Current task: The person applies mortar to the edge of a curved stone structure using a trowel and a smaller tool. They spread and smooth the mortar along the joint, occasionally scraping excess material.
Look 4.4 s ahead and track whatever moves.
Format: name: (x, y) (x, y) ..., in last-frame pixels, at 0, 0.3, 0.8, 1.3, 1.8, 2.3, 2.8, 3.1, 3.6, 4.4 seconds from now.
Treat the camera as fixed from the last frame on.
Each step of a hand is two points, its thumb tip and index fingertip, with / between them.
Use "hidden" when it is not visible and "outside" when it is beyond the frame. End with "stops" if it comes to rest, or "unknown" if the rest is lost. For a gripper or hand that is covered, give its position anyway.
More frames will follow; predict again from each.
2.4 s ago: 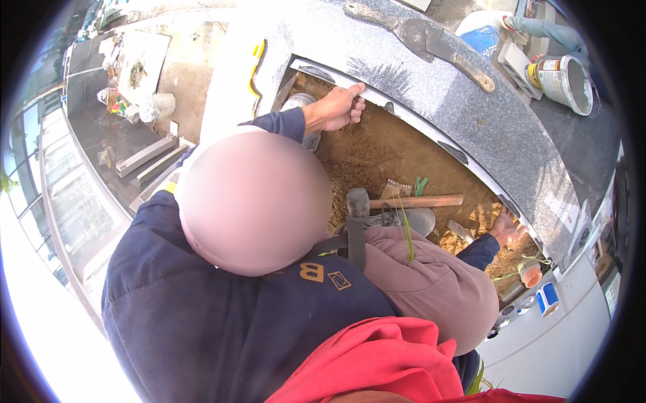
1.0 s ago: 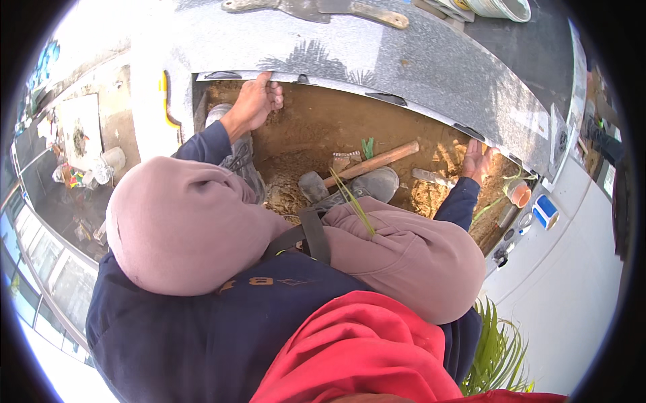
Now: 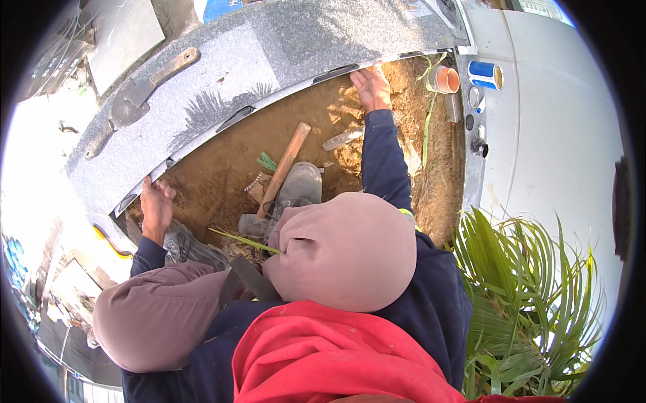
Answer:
long granite edge strip: (252, 108) (250, 108) (253, 106) (233, 117) (217, 126) (226, 120) (227, 119) (225, 120) hidden hidden
left hand: (147, 177)/(156, 182) (146, 178)/(156, 182) (149, 181)/(154, 182) (149, 184)/(153, 177) (137, 194)/(138, 184) (131, 202)/(132, 192) (126, 197)/(142, 184) (116, 211)/(142, 187) (116, 206)/(142, 183) (118, 204)/(138, 181)
right hand: (377, 62)/(368, 62) (376, 62)/(366, 64) (378, 59)/(368, 61) (385, 56)/(373, 58) (390, 55)/(378, 54) (393, 55)/(376, 53) (393, 55)/(378, 52) (390, 54)/(375, 52) (392, 55)/(381, 54) (396, 54)/(386, 52)

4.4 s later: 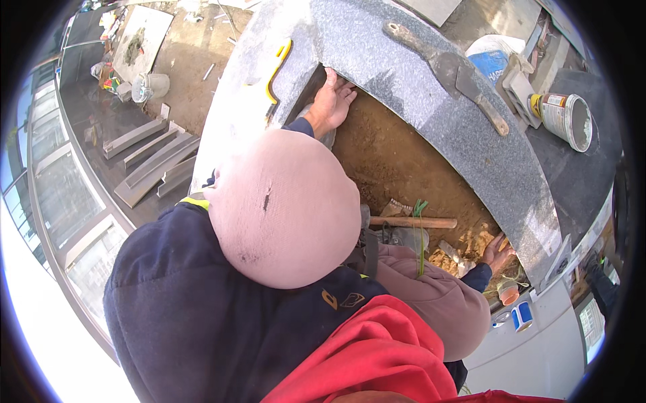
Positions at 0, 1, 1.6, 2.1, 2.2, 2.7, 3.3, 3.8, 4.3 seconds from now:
left hand: (327, 66)/(344, 74) (307, 54)/(331, 68) (309, 54)/(330, 68) (308, 57)/(332, 71) (309, 58)/(332, 72) (327, 62)/(343, 73) unknown

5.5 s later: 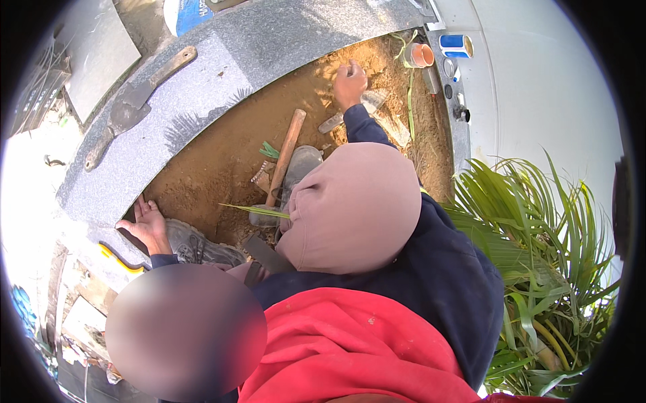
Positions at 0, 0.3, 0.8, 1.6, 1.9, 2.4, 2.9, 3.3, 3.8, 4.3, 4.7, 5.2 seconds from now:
right hand: (340, 69)/(349, 62) (285, 153)/(284, 138) (283, 159)/(279, 144) (281, 160)/(278, 145) (279, 161)/(276, 145) (280, 164)/(277, 148) (278, 163)/(275, 146) (279, 162)/(276, 145) (290, 121)/(298, 104) (369, 44)/(363, 45) (393, 43)/(386, 44) (391, 39)/(380, 42)

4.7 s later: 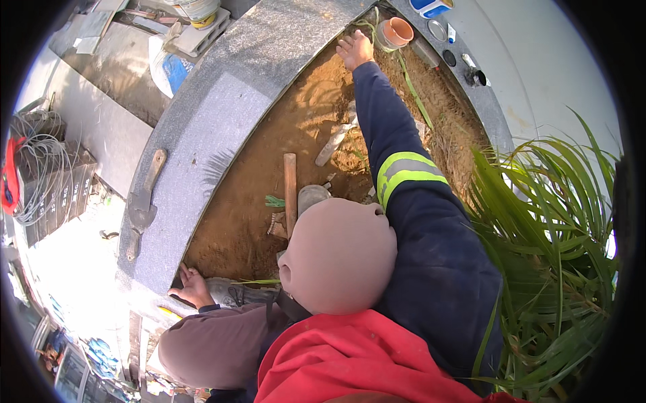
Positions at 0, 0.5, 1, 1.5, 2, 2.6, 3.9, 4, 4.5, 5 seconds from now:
narrow putty knife with wooden handle: (148, 184) (148, 184) (148, 184) (148, 184) (148, 184) (148, 184) (365, 59) (377, 65) (352, 43) (343, 51)
right hand: (356, 31)/(354, 34) (353, 28)/(348, 34) (344, 32)/(340, 29) (340, 33)/(341, 31) (348, 71)/(361, 67) (196, 162)/(175, 153) (354, 62)/(359, 57) (366, 68)/(368, 65) (342, 43)/(344, 39) (333, 56)/(339, 50)

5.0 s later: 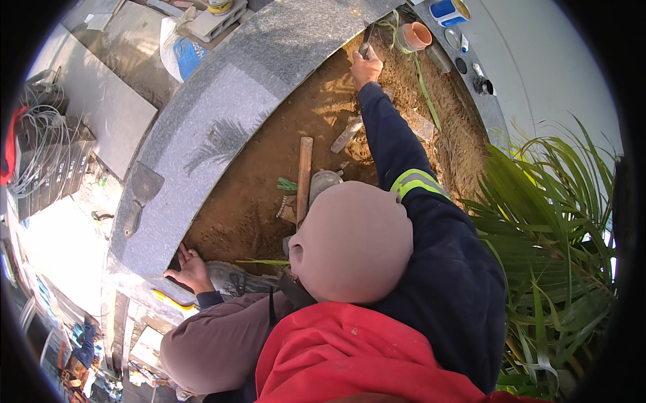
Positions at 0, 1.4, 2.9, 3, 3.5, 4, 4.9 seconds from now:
narrow putty knife with wooden handle: (364, 47) (348, 48) (389, 28) (381, 32) (355, 53) (372, 52) (341, 86)
right hand: (354, 51)/(360, 46) (340, 51)/(354, 46) (384, 35)/(393, 30) (379, 39)/(387, 33) (357, 57)/(363, 49) (373, 55)/(371, 50) (337, 93)/(342, 82)

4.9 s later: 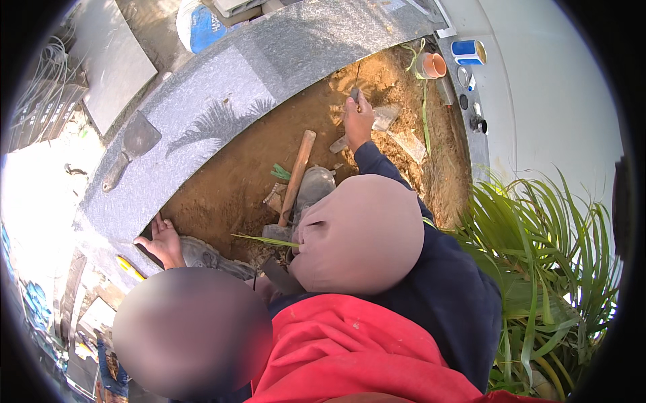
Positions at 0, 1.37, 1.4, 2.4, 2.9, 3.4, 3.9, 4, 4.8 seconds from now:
narrow putty knife with wooden handle: (355, 92) (382, 79) (374, 82) (314, 115) (300, 121) (254, 119) (301, 81) (309, 83) (282, 123)
right hand: (349, 97)/(355, 88) (379, 83)/(375, 77) (375, 87)/(369, 83) (312, 123)/(312, 114) (303, 132)/(299, 112) (282, 108)/(250, 114) (324, 76)/(298, 73) (324, 89)/(303, 78) (286, 129)/(284, 118)

